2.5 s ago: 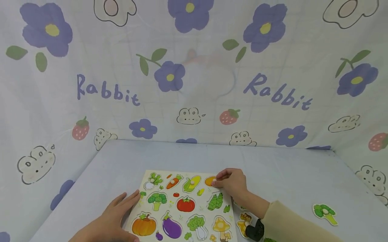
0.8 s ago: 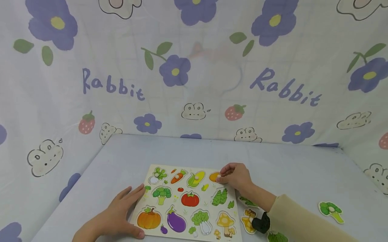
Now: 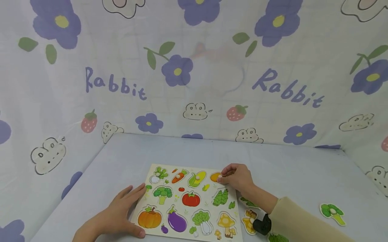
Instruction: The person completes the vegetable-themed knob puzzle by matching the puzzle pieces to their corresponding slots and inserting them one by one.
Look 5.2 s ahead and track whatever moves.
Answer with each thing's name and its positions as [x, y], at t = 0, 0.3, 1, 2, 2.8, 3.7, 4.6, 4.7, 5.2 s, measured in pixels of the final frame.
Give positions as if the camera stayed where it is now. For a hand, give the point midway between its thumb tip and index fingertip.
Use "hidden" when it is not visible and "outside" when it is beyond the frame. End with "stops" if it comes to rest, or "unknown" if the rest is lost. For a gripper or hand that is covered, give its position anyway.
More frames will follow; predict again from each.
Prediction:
green broccoli puzzle piece: [332, 213] [332, 213] [332, 213] [332, 213] [333, 214] [332, 214] [319, 204] [315, 202] [285, 190]
right hand: [222, 172] [222, 172] [269, 169] [320, 202] [322, 203] [320, 202] [310, 195] [307, 192] [280, 181]

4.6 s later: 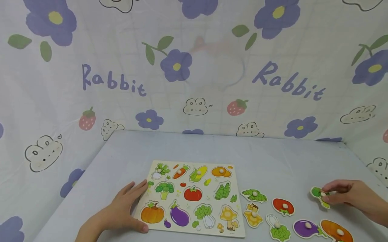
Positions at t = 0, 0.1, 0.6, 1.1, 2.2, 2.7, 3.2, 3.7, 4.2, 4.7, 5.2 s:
green broccoli puzzle piece: [320, 196] [316, 194] [286, 182] [234, 181] [168, 190] [166, 190] stops
right hand: [311, 187] [308, 185] [281, 174] [236, 173] [175, 182] [173, 181] [169, 181] stops

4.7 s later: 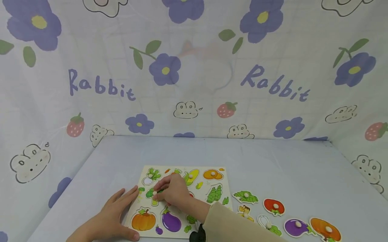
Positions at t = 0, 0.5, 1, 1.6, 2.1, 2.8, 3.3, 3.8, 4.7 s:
right hand: [161, 187] [161, 186] [161, 187] [167, 186] [198, 177] [270, 192] [271, 198] stops

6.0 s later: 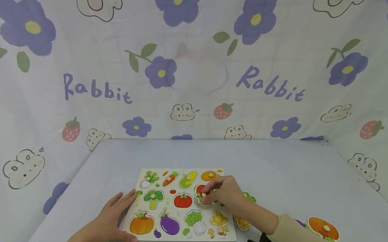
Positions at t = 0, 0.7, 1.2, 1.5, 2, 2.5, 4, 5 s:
red tomato puzzle piece: [202, 194] [187, 199] [187, 199] [187, 198] [186, 199] [185, 200] stops
right hand: [205, 188] [190, 192] [189, 191] [191, 192] [190, 190] [187, 190] [185, 191] [185, 193]

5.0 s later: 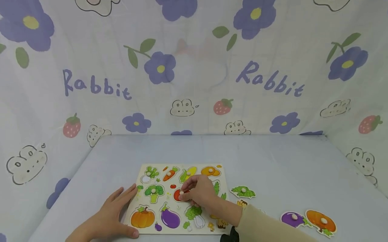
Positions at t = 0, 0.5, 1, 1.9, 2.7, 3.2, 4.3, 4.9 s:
green pea pod puzzle piece: [243, 192] [243, 192] [243, 192] [243, 192] [242, 192] [242, 192] [243, 186] [241, 180]

